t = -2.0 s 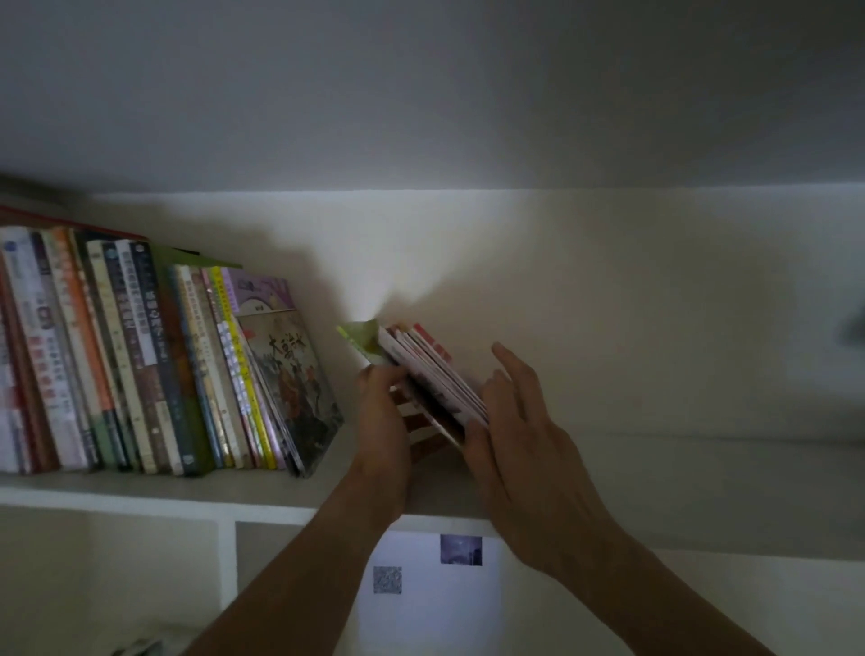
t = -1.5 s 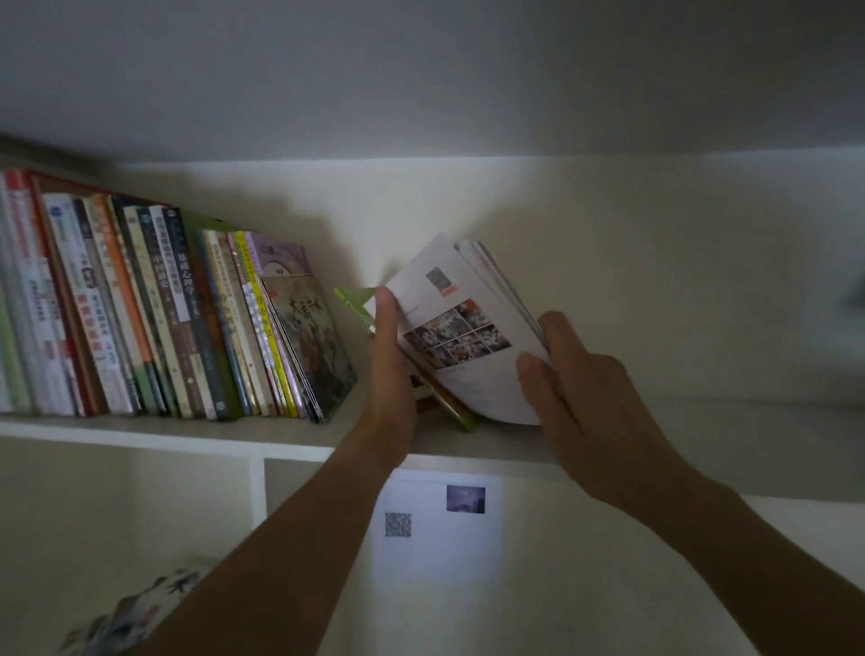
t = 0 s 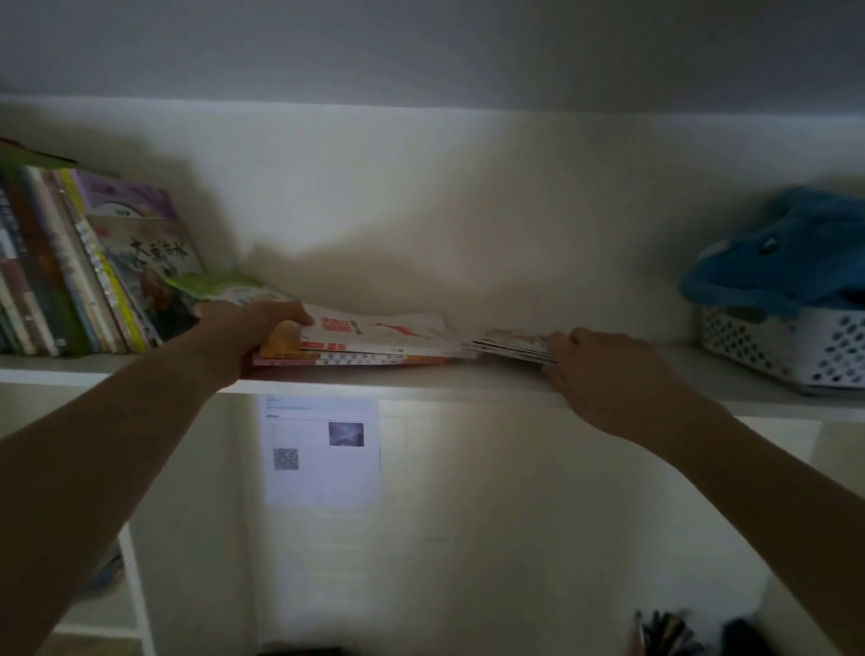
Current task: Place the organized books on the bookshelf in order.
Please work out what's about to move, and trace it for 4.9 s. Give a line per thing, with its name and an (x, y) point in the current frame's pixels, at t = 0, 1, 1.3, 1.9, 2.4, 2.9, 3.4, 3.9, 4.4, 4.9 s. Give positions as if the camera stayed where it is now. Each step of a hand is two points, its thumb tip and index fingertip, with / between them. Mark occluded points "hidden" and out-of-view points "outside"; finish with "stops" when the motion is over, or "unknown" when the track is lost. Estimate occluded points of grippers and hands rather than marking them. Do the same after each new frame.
bunch of thin books with green, pink, orange and red spines: (358, 338) (248, 244) (212, 262) (229, 257) (210, 253) outside outside (152, 246) (116, 253) (110, 241)
small stack of thin picture booklets: (520, 348) (486, 347) stops
picture booklets with grey-green illustrated cover: (155, 271) (155, 271) (155, 271) (155, 271) (155, 271) (157, 303) (237, 260) (241, 275) (160, 285) (145, 280)
left hand: (312, 325)/(293, 324) (224, 240)/(232, 234) (203, 255)/(212, 237) (233, 276)/(224, 233) (216, 276)/(196, 261) (14, 196)/outside (21, 220)/outside (173, 273)/(153, 272) (145, 302)/(140, 311) (126, 308)/(122, 250)
right hand: (539, 357)/(551, 337) (242, 231)/(260, 243) (210, 272)/(209, 253) (229, 322)/(240, 255) (215, 355)/(220, 286) (126, 310)/(142, 304) (229, 278)/(245, 293) (229, 285)/(253, 301) (153, 307)/(159, 299) (129, 337)/(138, 287)

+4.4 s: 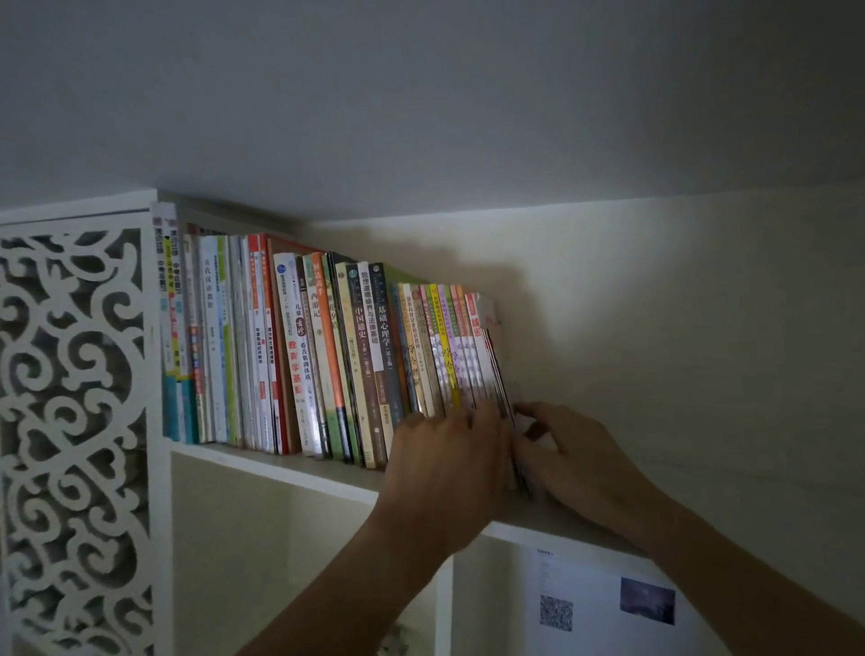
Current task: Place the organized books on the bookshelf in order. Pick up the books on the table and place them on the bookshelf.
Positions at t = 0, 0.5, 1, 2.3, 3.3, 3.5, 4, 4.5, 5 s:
bunch of thin books with green, pink, orange and red spines: (476, 372) (466, 357) (484, 389) hidden hidden hidden hidden (385, 326) (385, 326)
picture booklets with grey-green illustrated cover: (504, 406) (507, 404) (517, 451) stops
left hand: (510, 431)/(490, 437) (486, 436)/(487, 370) (484, 455)/(462, 379) outside unknown
right hand: (501, 432)/(501, 422) (487, 472)/(502, 413) (506, 503)/(543, 410) unknown

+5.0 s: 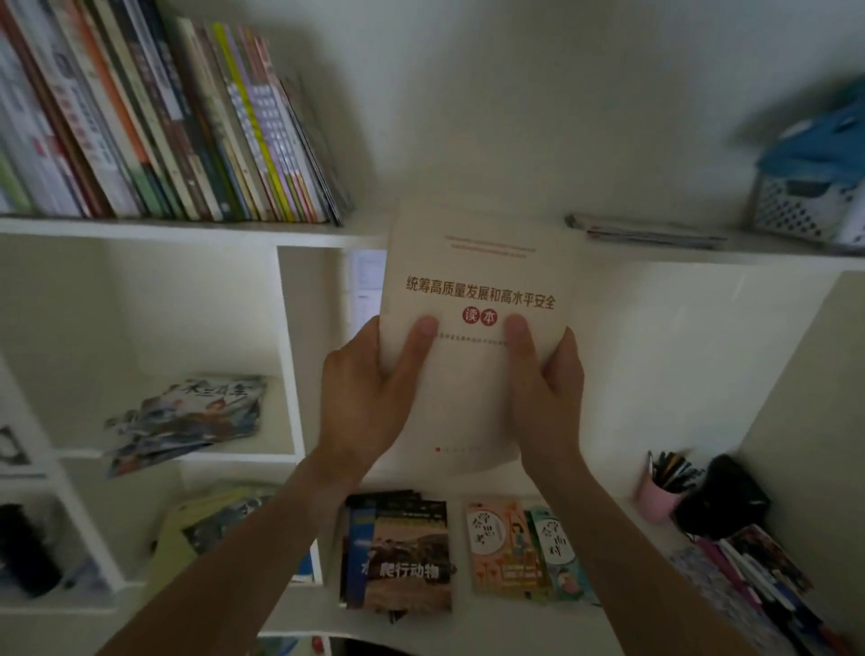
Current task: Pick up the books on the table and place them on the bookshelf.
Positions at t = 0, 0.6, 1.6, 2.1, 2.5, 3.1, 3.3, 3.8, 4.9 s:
bunch of thin books with green, pink, orange and red spines: (286, 135) (286, 135) (286, 135) (286, 135) (286, 135) (286, 135) (286, 135) (286, 135) (326, 102)
picture booklets with grey-green illustrated cover: (319, 156) (319, 156) (319, 156) (319, 156) (319, 156) (319, 156) (319, 156) (319, 156) (337, 187)
cream book with red title: (476, 338) (381, 355) (87, 117) (15, 118) (4, 125) (40, 150) (43, 155) (46, 167) (210, 134)
group of books with cream, brown, black and yellow spines: (196, 115) (196, 115) (196, 115) (196, 115) (196, 115) (196, 115) (196, 115) (221, 121) (260, 107)
left hand: (422, 317)/(422, 330) (320, 301)/(328, 265) (2, 132)/outside outside outside outside outside outside (113, 130)/(52, 69)
right hand: (516, 321)/(524, 319) (406, 273)/(371, 290) (217, 157)/(291, 99) (135, 131)/(274, 40) (139, 158)/(254, 55) (147, 144)/(248, 59) (152, 146)/(250, 60) (165, 152)/(254, 67) (201, 134)/(308, 47)

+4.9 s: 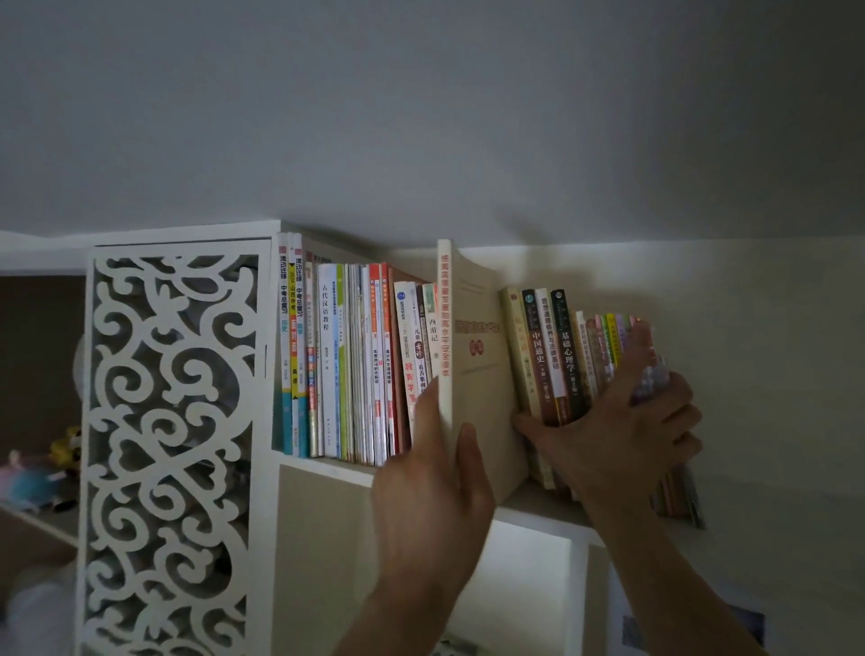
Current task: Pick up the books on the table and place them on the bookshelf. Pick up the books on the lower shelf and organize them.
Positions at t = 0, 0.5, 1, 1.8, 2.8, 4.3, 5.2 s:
bunch of thin books with green, pink, orange and red spines: (650, 379) (663, 370) (597, 363) (598, 396) (606, 454) hidden hidden
picture booklets with grey-green illustrated cover: (687, 490) (707, 491) (639, 473) (621, 413) (635, 463) hidden hidden
cream book with red title: (476, 372) (493, 374) (467, 338) (482, 450) stops
group of books with cream, brown, black and yellow spines: (570, 379) (587, 373) (534, 371) (525, 396) (528, 464) stops
left hand: (477, 432)/(447, 382) (522, 387)/(482, 364) (484, 382)/(461, 331) (491, 468)/(474, 367) outside/(350, 653) outside outside
right hand: (519, 409)/(645, 334) (538, 410)/(672, 333) (487, 393)/(606, 333) (558, 474)/(610, 408) (580, 639)/(613, 554) outside outside

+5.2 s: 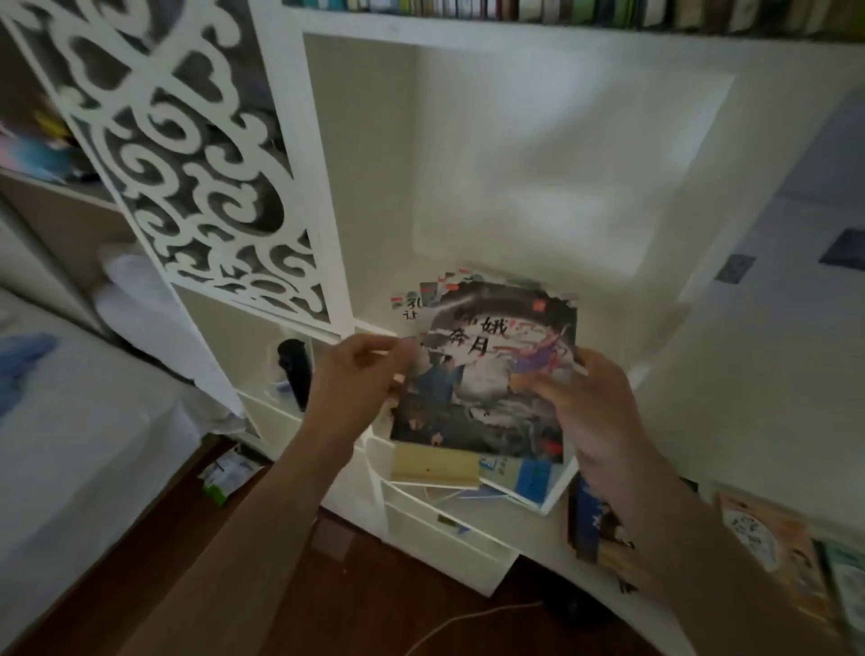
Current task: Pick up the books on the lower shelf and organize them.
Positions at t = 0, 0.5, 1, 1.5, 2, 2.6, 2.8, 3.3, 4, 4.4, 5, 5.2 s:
dark picture booklet with moon goddess cover: (497, 354) (510, 305) (544, 289) (547, 279) (537, 220) (561, 235) (540, 249) (552, 255) (548, 284) (479, 300) (500, 269) (503, 254)
dark picture booklet with grey title band: (466, 430) (481, 350) (501, 347) (488, 329) (475, 316) (424, 277) (406, 269) (410, 263) (502, 330) hidden hidden hidden
pile of picture booklets with warrior cover: (430, 298) (421, 295) (449, 283) (423, 290) (476, 325) (476, 325) (476, 325) (476, 325) (439, 324) (432, 292) (497, 251) (501, 235)
left hand: (415, 345)/(407, 348) (432, 307)/(425, 338) (439, 304)/(431, 304) (429, 326)/(425, 304) (402, 256)/(400, 239) (399, 317)/(387, 313) (408, 317)/(395, 294) (409, 314)/(393, 287) (382, 329)/(392, 356) (449, 307)/(427, 307) (466, 297)/(458, 260) (482, 249)/(453, 214)
right hand: (514, 371)/(525, 358) (535, 328)/(543, 320) (546, 320)/(547, 312) (547, 315)/(549, 306) (549, 261)/(546, 249) (557, 266)/(567, 265) (542, 291)/(544, 277) (553, 297)/(557, 278) (550, 309)/(559, 295) (484, 323)/(505, 320) (514, 295)/(535, 260) (515, 265)/(552, 226)

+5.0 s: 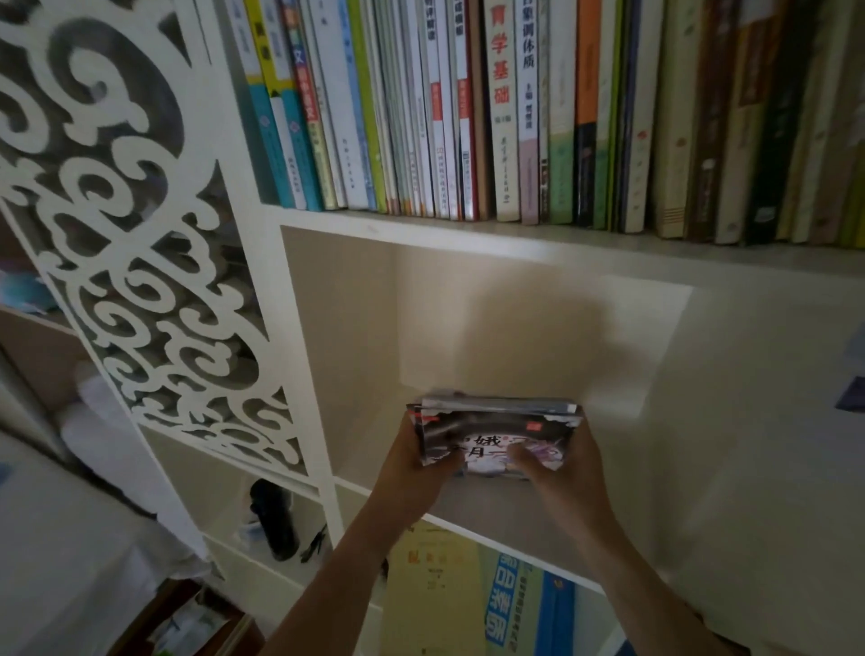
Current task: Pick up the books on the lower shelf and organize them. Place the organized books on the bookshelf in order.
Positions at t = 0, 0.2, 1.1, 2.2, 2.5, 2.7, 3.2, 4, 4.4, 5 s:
dark picture booklet with moon goddess cover: (495, 440) (496, 436) (491, 437) hidden hidden hidden hidden outside outside outside
pile of picture booklets with warrior cover: (489, 407) (493, 398) hidden hidden hidden hidden hidden outside outside outside
left hand: (459, 453)/(448, 410) (473, 409)/(440, 369) (463, 423)/(452, 407) unknown
right hand: (512, 451)/(531, 414) (511, 428)/(547, 378) (513, 447)/(526, 418) unknown

